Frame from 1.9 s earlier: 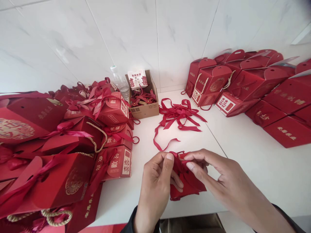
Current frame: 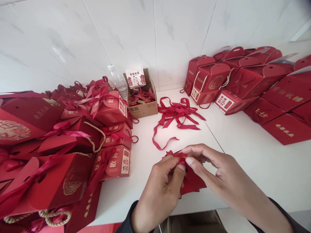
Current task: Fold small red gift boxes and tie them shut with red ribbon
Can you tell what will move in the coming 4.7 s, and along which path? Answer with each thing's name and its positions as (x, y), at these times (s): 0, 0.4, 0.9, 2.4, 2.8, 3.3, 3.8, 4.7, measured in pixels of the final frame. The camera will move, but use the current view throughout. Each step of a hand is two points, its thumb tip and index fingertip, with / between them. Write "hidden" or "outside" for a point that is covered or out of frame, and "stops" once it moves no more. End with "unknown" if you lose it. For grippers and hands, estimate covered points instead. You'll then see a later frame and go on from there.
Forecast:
small red gift box: (188, 175) (188, 175) (187, 175) (187, 177) (186, 177) (184, 175) (183, 175) (181, 174)
red satin ribbon: (182, 159) (182, 159) (182, 158) (177, 159) (178, 159) (178, 164) (178, 162) (181, 171)
left hand: (184, 162)/(184, 181) (184, 159)/(186, 176) (189, 156)/(188, 168) (172, 168)/(182, 154) (172, 165)/(182, 162) (168, 166)/(167, 163) (171, 166)/(177, 166) (174, 180)/(177, 173)
right hand: (187, 157)/(182, 157) (186, 155)/(187, 162) (186, 155)/(186, 161) (184, 161)/(177, 152) (185, 159)/(176, 157) (182, 163)/(182, 170) (185, 159)/(185, 168) (187, 158)/(186, 161)

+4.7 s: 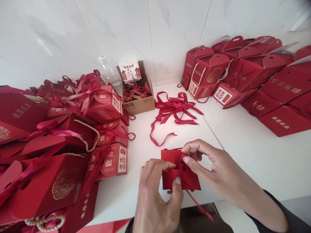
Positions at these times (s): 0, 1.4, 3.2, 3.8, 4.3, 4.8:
left hand: (172, 177)/(176, 170) (174, 173)/(175, 165) (168, 199)/(180, 202) (163, 204)/(175, 213) (177, 178)/(178, 176) (170, 176)/(176, 183)
right hand: (185, 155)/(185, 157) (190, 150)/(186, 144) (196, 153)/(191, 149) (194, 144)/(190, 143) (179, 156)/(179, 158) (184, 151)/(182, 155)

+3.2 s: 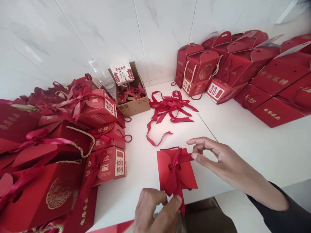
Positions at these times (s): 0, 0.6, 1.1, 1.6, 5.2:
left hand: (165, 198)/(177, 200) (160, 203)/(172, 212) (173, 176)/(174, 175) (167, 176)/(172, 182) (114, 199)/(118, 186)
right hand: (190, 150)/(187, 147) (189, 142)/(186, 141) (174, 155)/(174, 157) (178, 149)/(177, 154) (180, 152)/(175, 148)

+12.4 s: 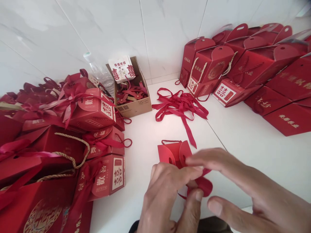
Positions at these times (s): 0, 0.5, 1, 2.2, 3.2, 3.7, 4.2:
small red gift box: (176, 159) (179, 162) (180, 162) (176, 163) (177, 164) (185, 162) (191, 162)
red satin ribbon: (201, 184) (207, 169) (209, 167) (193, 172) (187, 164) (159, 160) (177, 162)
left hand: (193, 187)/(202, 171) (170, 166)/(179, 158) (172, 165)/(180, 155) (162, 166)/(157, 152) (162, 160)/(164, 164) (134, 160)/(134, 164) (162, 171)/(171, 172)
right hand: (203, 196)/(190, 163) (199, 151)/(208, 167) (197, 147)/(210, 161) (178, 155)/(176, 163) (172, 155)/(171, 164) (189, 159)/(182, 139) (213, 156)/(205, 144)

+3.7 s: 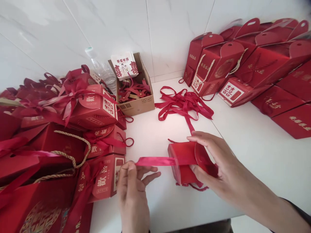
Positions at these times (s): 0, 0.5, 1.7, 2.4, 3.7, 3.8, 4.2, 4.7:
small red gift box: (190, 164) (196, 164) (196, 162) (198, 162) (193, 173) (193, 172) (195, 172) (192, 172)
red satin ribbon: (163, 161) (182, 164) (187, 155) (190, 155) (191, 170) (192, 169) (194, 170) (191, 171)
left hand: (138, 160)/(137, 165) (166, 173)/(175, 174) (172, 151)/(176, 146) (185, 147)/(189, 145) (177, 163)/(177, 162) (175, 163)/(174, 161) (177, 163)/(171, 156) (171, 166)/(166, 168)
right hand: (195, 160)/(188, 140) (221, 159)/(212, 146) (220, 165)/(217, 164) (220, 168)/(219, 163) (216, 169)/(209, 164) (219, 163)/(213, 161) (231, 159)/(230, 154) (223, 160)/(220, 159)

